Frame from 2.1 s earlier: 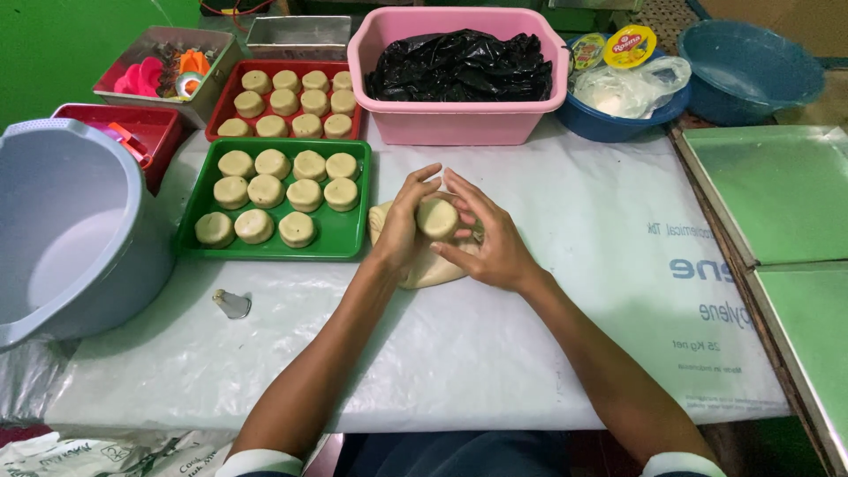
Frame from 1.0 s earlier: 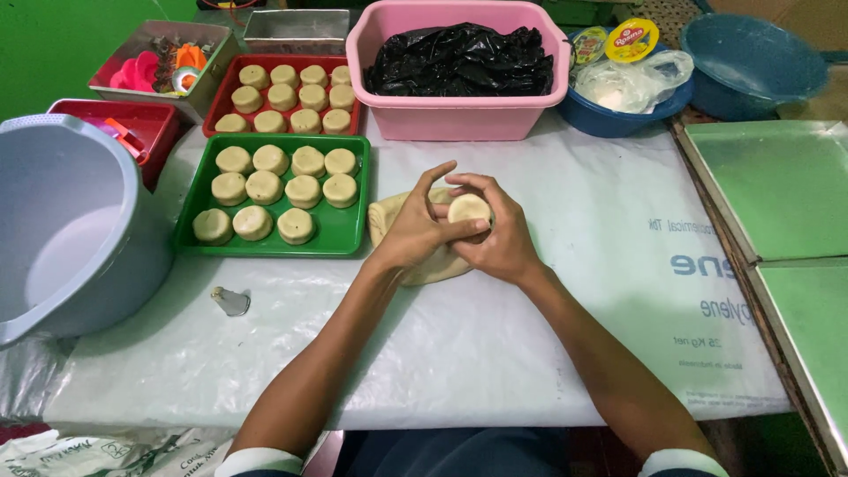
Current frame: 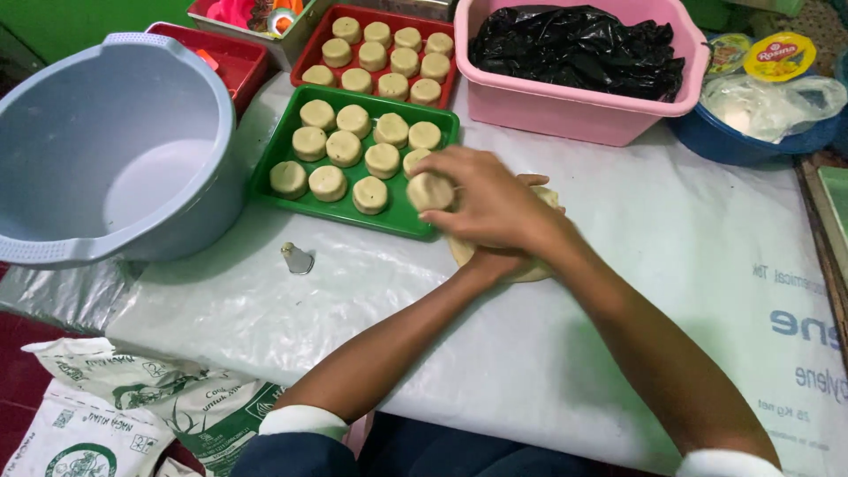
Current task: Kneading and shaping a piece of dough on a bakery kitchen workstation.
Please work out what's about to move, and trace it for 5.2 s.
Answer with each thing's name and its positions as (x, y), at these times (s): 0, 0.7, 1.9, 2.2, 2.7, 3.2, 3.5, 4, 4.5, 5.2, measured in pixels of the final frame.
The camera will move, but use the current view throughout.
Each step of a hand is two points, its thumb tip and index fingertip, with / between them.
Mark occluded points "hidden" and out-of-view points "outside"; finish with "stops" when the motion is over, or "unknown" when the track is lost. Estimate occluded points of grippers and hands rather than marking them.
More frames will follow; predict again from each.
large lump of dough: (510, 245) (534, 241) (531, 247) (532, 249) (531, 253) (528, 256) (530, 255) (538, 254) (568, 240) (563, 225)
left hand: (558, 204)/(541, 194) (525, 187)/(523, 178) (533, 209)/(514, 172) (528, 215)/(513, 176) (538, 222)/(525, 182) (547, 230)/(523, 207) (543, 229)/(523, 223) (536, 271)/(519, 236) (555, 263)/(528, 222) (546, 237)/(544, 198)
right hand: (430, 215)/(414, 172) (548, 153)/(550, 146) (530, 172)/(537, 180) (532, 196)/(527, 182) (529, 209)/(532, 181) (532, 221)/(527, 206) (533, 223)/(539, 232) (535, 228)/(557, 238) (580, 190)/(593, 220) (562, 205)/(567, 217)

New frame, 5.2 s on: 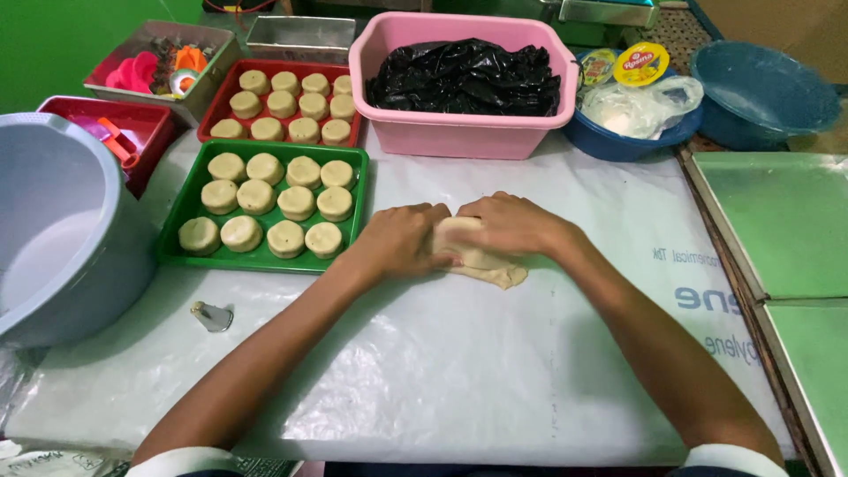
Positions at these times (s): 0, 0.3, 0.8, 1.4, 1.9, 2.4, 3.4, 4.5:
large lump of dough: (460, 249) (463, 250) (460, 251) (452, 254) (458, 262) stops
left hand: (450, 261)/(445, 225) (438, 262)/(438, 230) (435, 263)/(441, 234) (466, 167)/(457, 154) (492, 219)/(470, 194) (500, 239)/(480, 204) (514, 259)/(486, 209) (502, 261)/(477, 246)
right hand: (453, 232)/(467, 240) (481, 275)/(487, 248) (478, 268)/(474, 222) (459, 238)/(462, 208) (465, 249)/(466, 214) (467, 256)/(465, 221) (487, 224)/(490, 199) (487, 237)/(495, 251)

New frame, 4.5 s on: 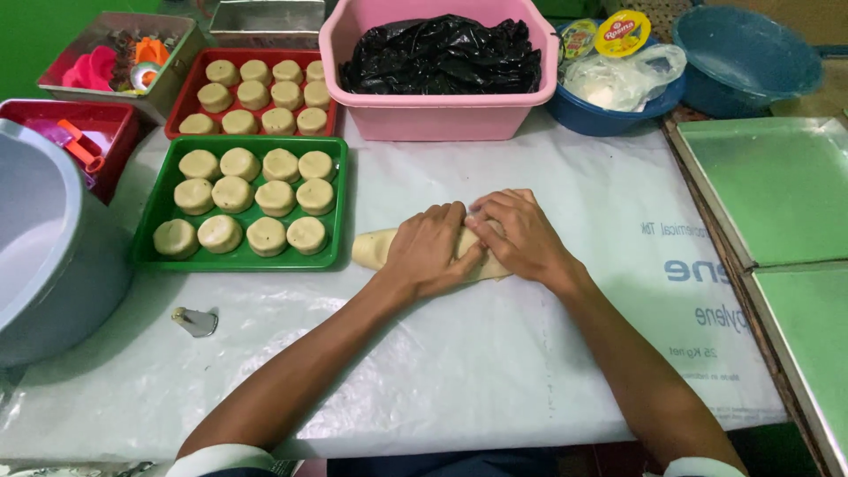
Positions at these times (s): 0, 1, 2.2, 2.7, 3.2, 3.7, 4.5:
large lump of dough: (444, 250) (468, 217) (464, 213) (461, 216) (453, 215) (440, 228) (440, 226)
left hand: (486, 242)/(460, 229) (425, 167)/(433, 212) (460, 233)/(429, 217) (470, 242)/(432, 183) (472, 242)/(427, 179) (459, 235)/(435, 206) (458, 242)/(432, 201)
right hand: (469, 219)/(479, 233) (563, 204)/(484, 184) (474, 221)/(489, 189) (467, 215)/(484, 186) (486, 206)/(472, 190) (447, 254)/(444, 191) (444, 247)/(457, 174)

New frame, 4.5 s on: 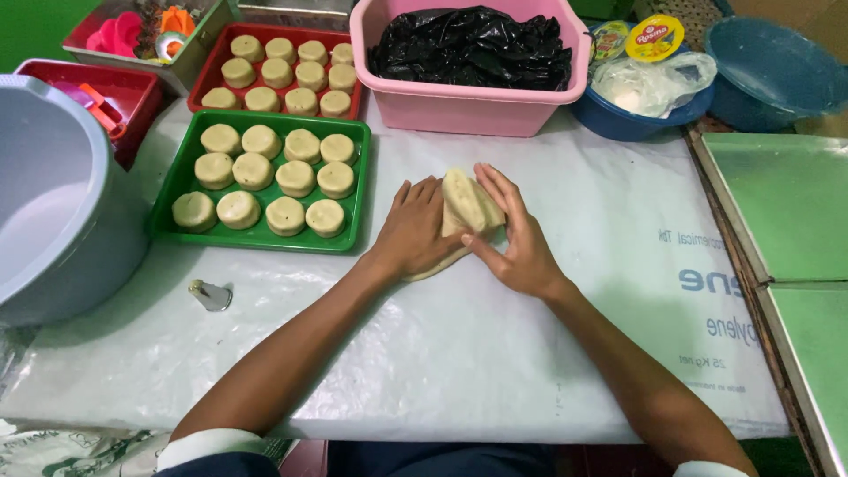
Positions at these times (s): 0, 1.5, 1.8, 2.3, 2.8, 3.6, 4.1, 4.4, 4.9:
large lump of dough: (460, 219) (500, 217) (502, 213) (501, 211) (489, 224) (469, 237) (474, 238) (468, 236) (459, 240)
left hand: (477, 235)/(451, 194) (464, 262)/(466, 244) (472, 261)/(470, 239) (482, 251)/(470, 236) (475, 247)/(462, 240) (459, 214)/(456, 232) (453, 217)/(472, 220) (459, 205)/(469, 220) (463, 208)/(447, 241)
right hand: (463, 240)/(483, 167) (529, 189)/(518, 159) (501, 213)/(512, 175) (495, 209)/(503, 169) (525, 181)/(514, 177) (518, 205)/(491, 159) (469, 228)/(474, 202) (461, 229)/(470, 199) (459, 231)/(463, 197)

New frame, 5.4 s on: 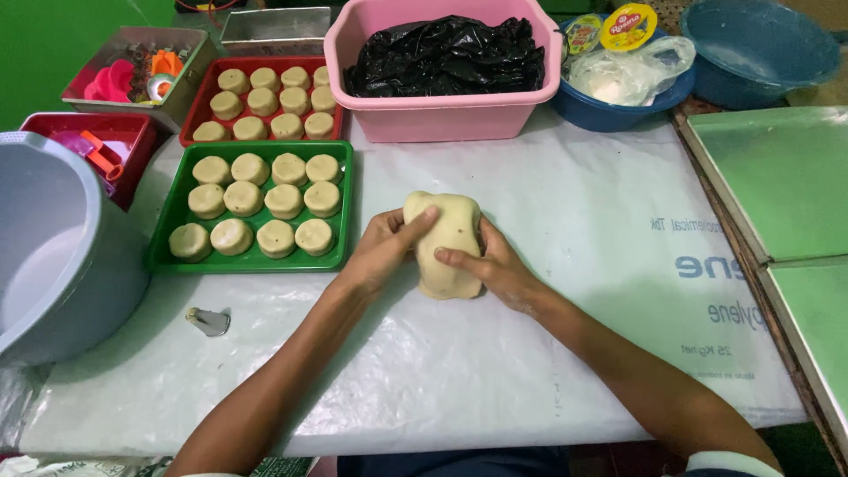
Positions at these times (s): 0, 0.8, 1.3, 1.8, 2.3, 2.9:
large lump of dough: (447, 244) (446, 257) (458, 263) (461, 261) (435, 229) (451, 219)
left hand: (441, 206)/(439, 230) (444, 207)/(442, 221) (466, 234)/(436, 231) (465, 193)/(454, 218) (394, 157)/(405, 200) (462, 221)/(443, 196)
right hand: (436, 257)/(446, 228) (435, 247)/(444, 234) (474, 212)/(444, 232) (479, 209)/(465, 242) (433, 280)/(435, 234) (451, 254)/(457, 231)

